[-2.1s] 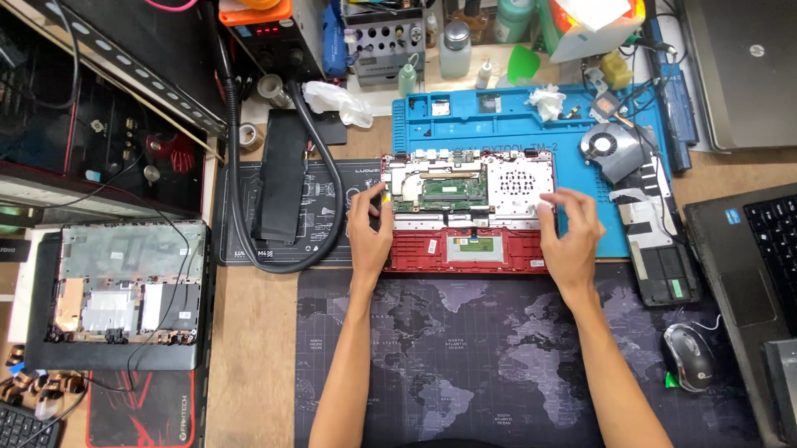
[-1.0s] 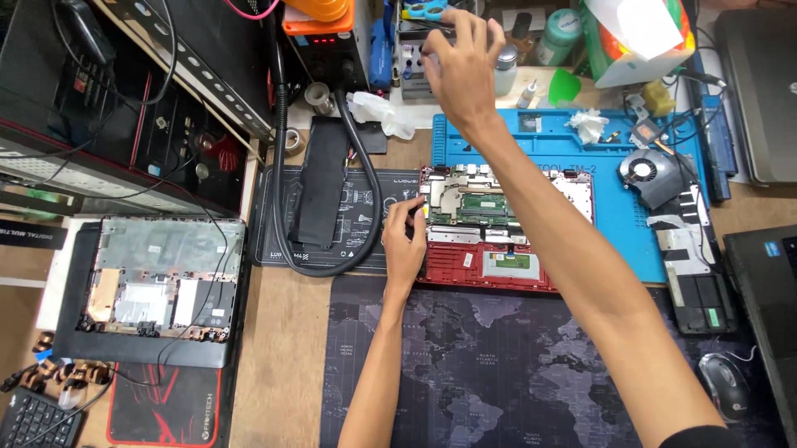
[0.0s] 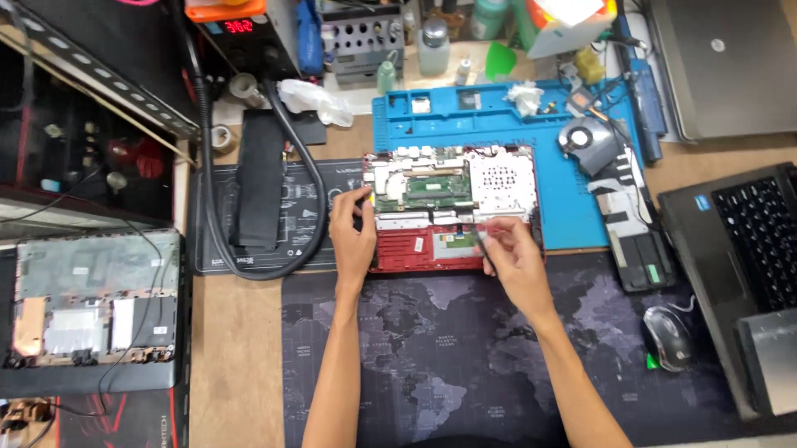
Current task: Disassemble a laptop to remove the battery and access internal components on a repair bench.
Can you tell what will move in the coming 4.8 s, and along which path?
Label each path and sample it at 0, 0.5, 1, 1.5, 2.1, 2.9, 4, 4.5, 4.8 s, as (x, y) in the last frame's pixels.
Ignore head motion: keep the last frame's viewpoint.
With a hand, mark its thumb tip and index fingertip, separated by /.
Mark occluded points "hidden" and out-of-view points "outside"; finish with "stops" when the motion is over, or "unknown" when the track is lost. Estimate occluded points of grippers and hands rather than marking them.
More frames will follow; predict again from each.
black tweezers: (484, 253) (529, 212) (461, 196) (464, 193) (476, 213) (451, 210) (415, 204) (421, 187) (420, 193)
left hand: (367, 203)/(371, 189) (365, 202)/(371, 189) (364, 201)/(371, 189) (363, 201)/(371, 189) (364, 201)/(370, 189) (363, 202)/(370, 189) (369, 216)/(373, 214) stops
right hand: (489, 239)/(483, 225) (499, 227)/(491, 223) (458, 218)/(462, 215) (460, 214)/(462, 207) (455, 213)/(466, 212) (446, 234)/(447, 239) (412, 206)/(401, 187) (406, 194)/(411, 187) (403, 198)/(409, 194)

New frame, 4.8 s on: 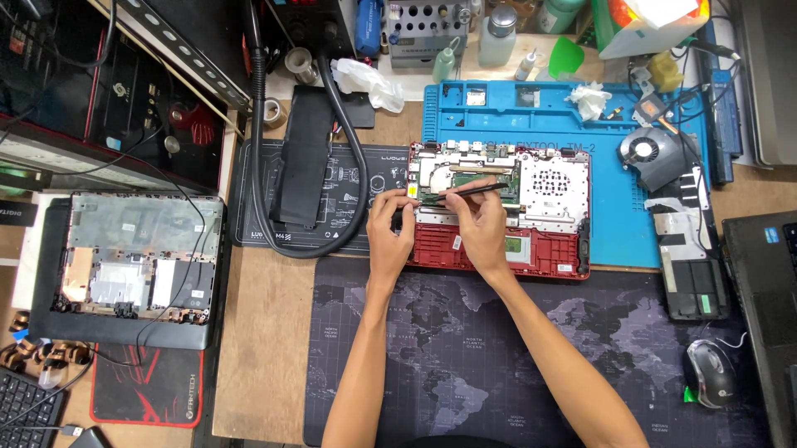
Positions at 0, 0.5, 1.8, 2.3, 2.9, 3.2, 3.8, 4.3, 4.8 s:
black tweezers: (468, 192) (463, 196) (458, 195) (474, 189) (585, 219) (562, 219) stops
left hand: (408, 206)/(417, 206) (409, 206)/(417, 206) (431, 216)/(426, 217) (419, 205)/(417, 202) (427, 212)/(429, 203) (497, 231)/(499, 218) (503, 227)/(500, 209) stops
right hand: (450, 195)/(456, 191) (451, 198)/(457, 197) (442, 198)/(448, 197) (459, 191)/(465, 189) (560, 207)/(569, 210) (543, 210)/(549, 213) stops

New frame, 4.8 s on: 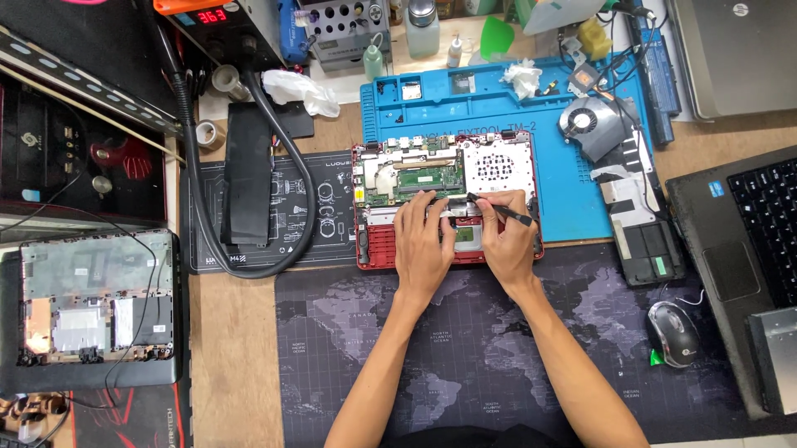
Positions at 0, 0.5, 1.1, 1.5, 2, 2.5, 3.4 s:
black tweezers: (502, 209) (500, 209) (501, 208) (501, 208) (501, 209) (497, 208) (403, 166)
left hand: (444, 219)/(445, 202) (445, 220)/(445, 202) (448, 222)/(446, 202) (449, 224)/(447, 210) (410, 213)/(416, 202) (358, 178)/(356, 160) (360, 182)/(356, 165)
right hand: (481, 198)/(488, 205) (481, 198)/(488, 204) (481, 199)/(490, 203) (481, 199)/(489, 203) (482, 199)/(489, 203) (477, 198)/(486, 202) (403, 187)/(397, 181)

